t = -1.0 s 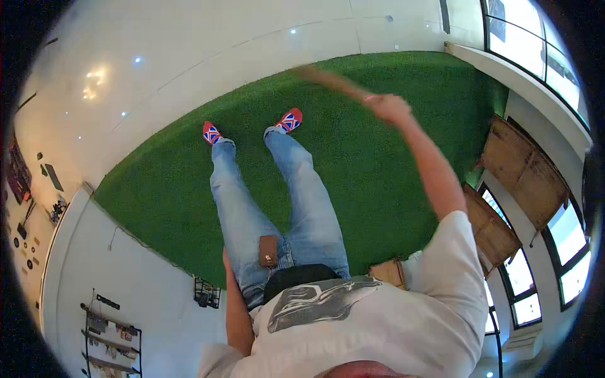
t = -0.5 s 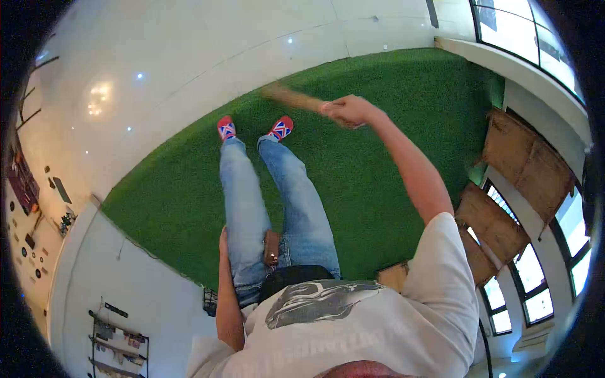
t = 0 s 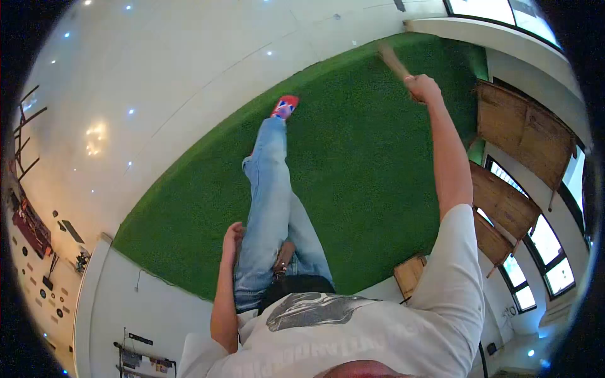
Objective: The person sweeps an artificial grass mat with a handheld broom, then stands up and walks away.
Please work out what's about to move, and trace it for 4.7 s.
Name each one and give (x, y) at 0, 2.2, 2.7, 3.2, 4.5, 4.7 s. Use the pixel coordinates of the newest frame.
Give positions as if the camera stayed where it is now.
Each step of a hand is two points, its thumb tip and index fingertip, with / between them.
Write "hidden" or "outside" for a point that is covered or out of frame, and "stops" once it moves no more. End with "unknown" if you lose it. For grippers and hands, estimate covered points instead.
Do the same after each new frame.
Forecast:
small handheld straw broom: (397, 65) (400, 43) (432, 45) (430, 178) hidden hidden
right hand: (404, 78)/(415, 84) (429, 52)/(426, 56) (440, 71)/(440, 72) (419, 179)/(419, 179) (211, 340)/(210, 338) (209, 349)/(208, 347)

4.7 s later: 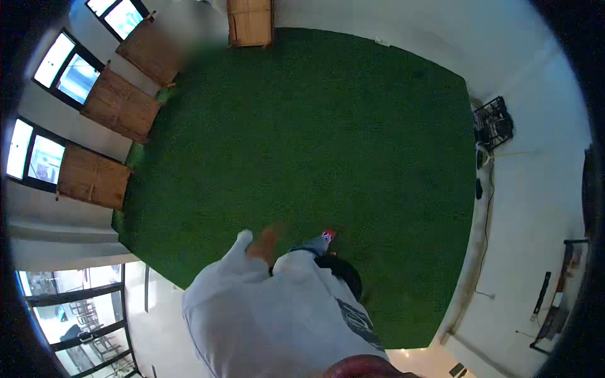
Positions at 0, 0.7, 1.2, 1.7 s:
left hand: (293, 221)/(294, 220) (376, 154)/(371, 156) (416, 93)/(414, 93) (470, 53)/(469, 54)
right hand: (397, 310)/(392, 311) (486, 214)/(482, 216) (496, 154)/(493, 156) (499, 118)/(496, 120)

